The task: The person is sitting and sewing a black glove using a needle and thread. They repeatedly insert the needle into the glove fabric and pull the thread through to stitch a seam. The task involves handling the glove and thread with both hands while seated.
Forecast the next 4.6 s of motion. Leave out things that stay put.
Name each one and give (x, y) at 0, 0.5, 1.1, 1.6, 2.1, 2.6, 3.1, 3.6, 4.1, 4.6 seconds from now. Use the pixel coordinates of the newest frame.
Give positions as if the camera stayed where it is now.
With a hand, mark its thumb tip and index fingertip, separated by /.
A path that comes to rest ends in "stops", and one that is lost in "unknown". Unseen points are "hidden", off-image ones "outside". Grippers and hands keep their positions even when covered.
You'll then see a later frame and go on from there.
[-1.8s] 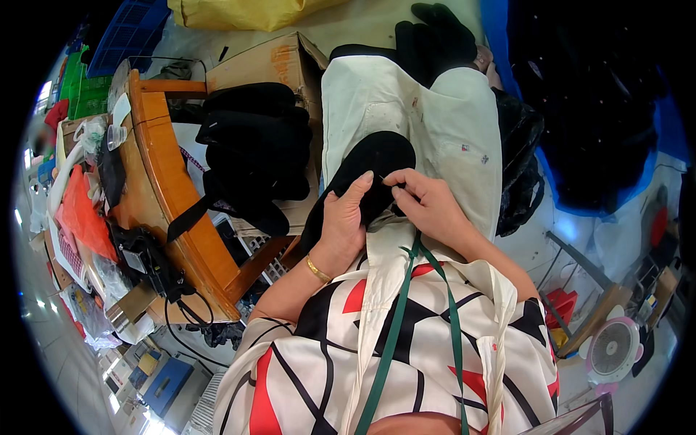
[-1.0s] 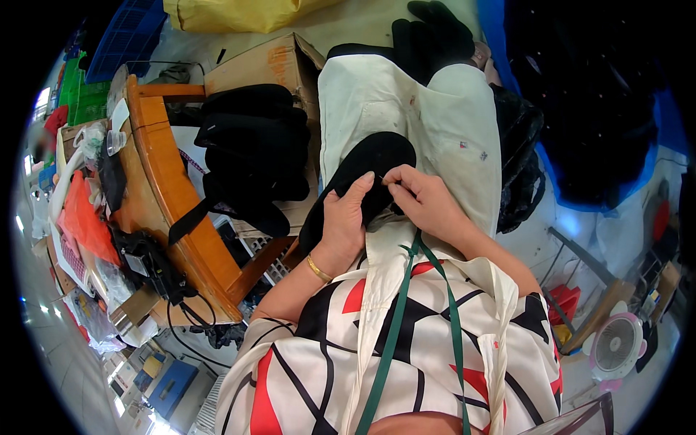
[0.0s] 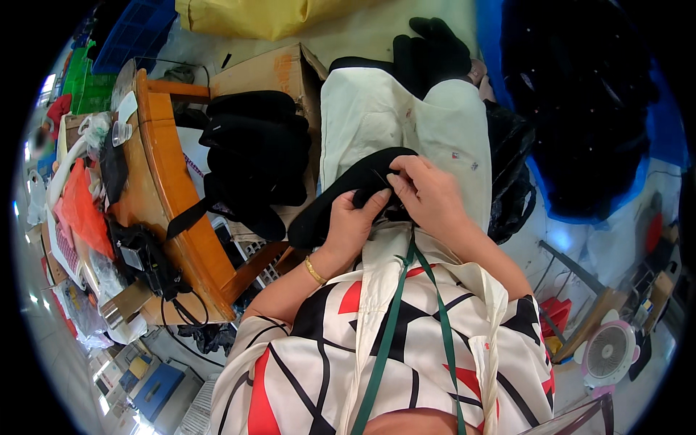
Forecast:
black cloth shoe: (350, 189) (411, 163) (403, 171) stops
sewing needle with black thread: (380, 176) (438, 187) (423, 198) (507, 188) (412, 208) (409, 201) (408, 201) (415, 209) (420, 211) (424, 212)
left hand: (387, 190)/(390, 192) (413, 204)/(407, 189) (407, 208)/(403, 188) (402, 205)/(402, 185) (403, 193)/(404, 198) (398, 190)/(400, 192) (396, 190)/(400, 190) (409, 203)/(411, 198) (415, 214)/(415, 203) (417, 213)/(416, 207)
right hand: (394, 180)/(397, 174) (460, 172)/(452, 177) (423, 200)/(423, 206) (517, 184)/(512, 184) (422, 218)/(417, 214) (422, 212)/(417, 206) (421, 213)/(415, 205) (422, 213)/(416, 213) (425, 218)/(420, 212) (428, 221)/(422, 215)

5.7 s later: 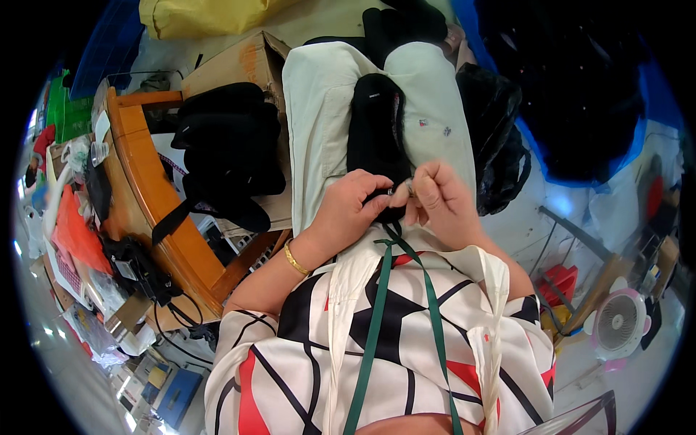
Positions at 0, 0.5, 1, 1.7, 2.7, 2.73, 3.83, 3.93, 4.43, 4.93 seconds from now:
sewing needle with black thread: (410, 185) (455, 240) (399, 182) (395, 183) (380, 147) (381, 142) (396, 188) stops
right hand: (413, 184)/(413, 192) (475, 245)/(469, 249) (415, 187)/(407, 181) (411, 187)/(403, 182) (382, 158)/(385, 155) (384, 152)/(388, 152) (414, 197)/(405, 190) (414, 197)/(405, 190) (411, 198)/(403, 191) (398, 196)/(399, 188)

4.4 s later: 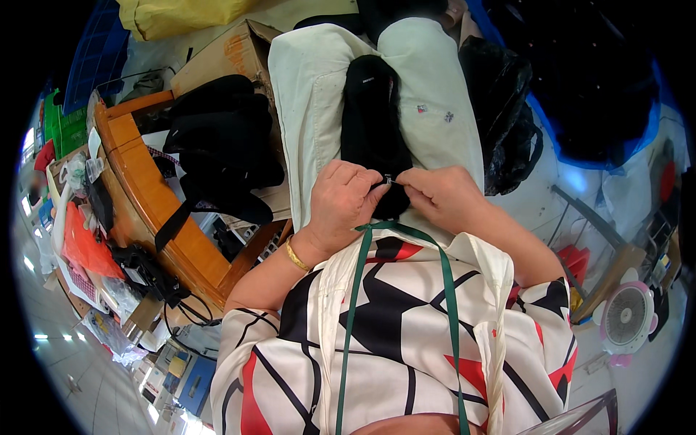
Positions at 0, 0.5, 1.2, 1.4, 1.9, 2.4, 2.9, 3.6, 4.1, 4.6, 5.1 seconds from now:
black cloth shoe: (373, 137) (373, 137) (372, 134) (371, 133) (376, 138) (373, 147) (376, 151) (319, 91) (326, 133) (308, 137) (325, 128)
sewing needle with black thread: (394, 182) (391, 179) (377, 166) (370, 165) (380, 94) (353, 94) (381, 107) (430, 134) (419, 116) (393, 79) (340, 72)
left hand: (380, 189)/(378, 180) (377, 191)/(377, 179) (379, 196)/(383, 182) (378, 197)/(386, 184) (380, 192)/(380, 178) (381, 188)/(381, 176) (380, 159)/(371, 151) (278, 124)/(268, 116) (286, 64)/(288, 58) (277, 100)/(262, 113) (317, 112)/(297, 107)
right hand: (413, 190)/(404, 183) (399, 187)/(400, 180) (392, 168)/(395, 169) (376, 164)/(378, 162) (390, 96)/(381, 113) (362, 98)/(356, 115) (367, 105)/(354, 117) (457, 95)/(440, 107) (434, 92)/(425, 101) (394, 76)/(390, 72) (353, 82)/(347, 64)

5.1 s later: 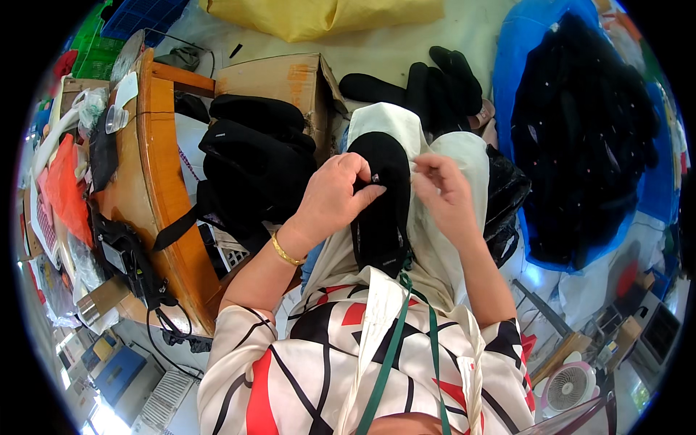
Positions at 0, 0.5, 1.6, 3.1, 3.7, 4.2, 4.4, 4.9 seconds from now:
sewing needle with black thread: (412, 165) (392, 160) (410, 165) (376, 240) (373, 185) (370, 181) stops
left hand: (378, 189)/(363, 177) (371, 191)/(364, 180) (372, 162)/(367, 170) (379, 165)/(359, 161) (362, 172)/(353, 175) (362, 171)/(349, 173) (363, 169)/(353, 175) (366, 168)/(360, 173)
right hand: (419, 178)/(420, 161) (384, 193)/(386, 180) (433, 150)/(426, 151) (390, 260)/(382, 247) (380, 201)/(377, 203) (375, 195)/(377, 193) (372, 197)/(378, 193) (381, 197)/(384, 192)

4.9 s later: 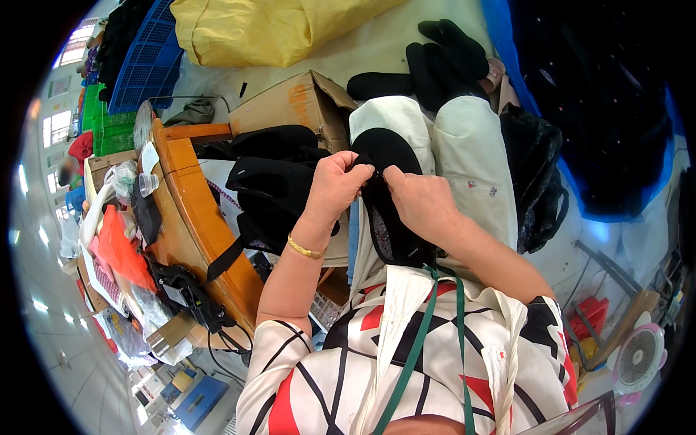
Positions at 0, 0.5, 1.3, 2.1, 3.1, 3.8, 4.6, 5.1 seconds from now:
black cloth shoe: (389, 197) (392, 198) (393, 198) (396, 198) (394, 192) (395, 199) (409, 197) (407, 255)
sewing needle with black thread: (381, 174) (382, 172) (377, 162) (488, 143) (433, 193) (384, 138) (442, 171) (450, 236)
left hand: (372, 165)/(368, 172) (373, 164)/(371, 171) (376, 166)/(376, 168) (380, 169)/(367, 174) (377, 189)/(385, 179) (380, 180)/(372, 154) (419, 154)/(419, 134) (430, 213)/(436, 206)
right hand: (397, 188)/(398, 183) (391, 185)/(393, 181) (385, 166)/(389, 162) (490, 128)/(484, 136) (437, 202)/(453, 206) (383, 126)/(372, 135) (442, 157)/(433, 178) (449, 226)/(445, 234)

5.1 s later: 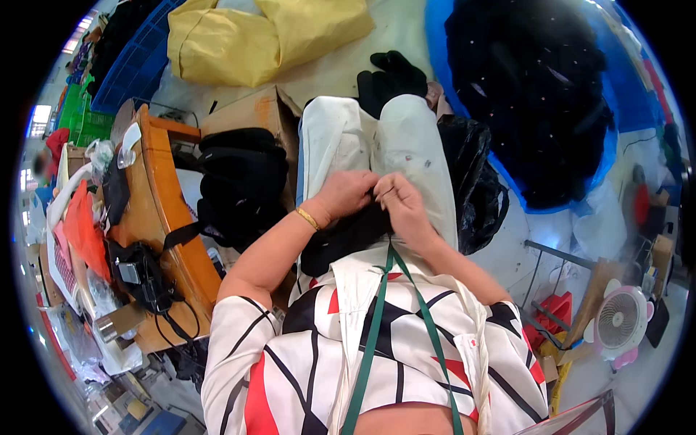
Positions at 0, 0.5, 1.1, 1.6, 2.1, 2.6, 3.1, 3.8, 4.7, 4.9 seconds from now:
black cloth shoe: (350, 231) (350, 217) (348, 218) (345, 218) (346, 216) (348, 215) (349, 216) (345, 220) (349, 215) (353, 217)
sewing needle with black thread: (384, 192) (399, 193) (385, 194) (363, 180) (383, 171) (382, 170) (385, 209) (366, 177) (381, 166) (381, 167)
left hand: (369, 192)/(374, 186) (360, 186)/(363, 175) (360, 180)/(356, 187) (356, 180)/(353, 185) (356, 179)/(354, 184) (363, 186)/(361, 182) (365, 182)/(357, 177) (362, 182)/(361, 185) (360, 186)/(359, 189) (366, 187)/(364, 181)
right hand: (382, 184)/(380, 192) (400, 196)/(402, 192) (392, 195)/(389, 190) (372, 181)/(372, 180) (386, 169)/(390, 171) (386, 169)/(391, 170) (388, 211)/(390, 206) (377, 184)/(377, 182) (384, 166)/(388, 165) (386, 167)/(390, 166)

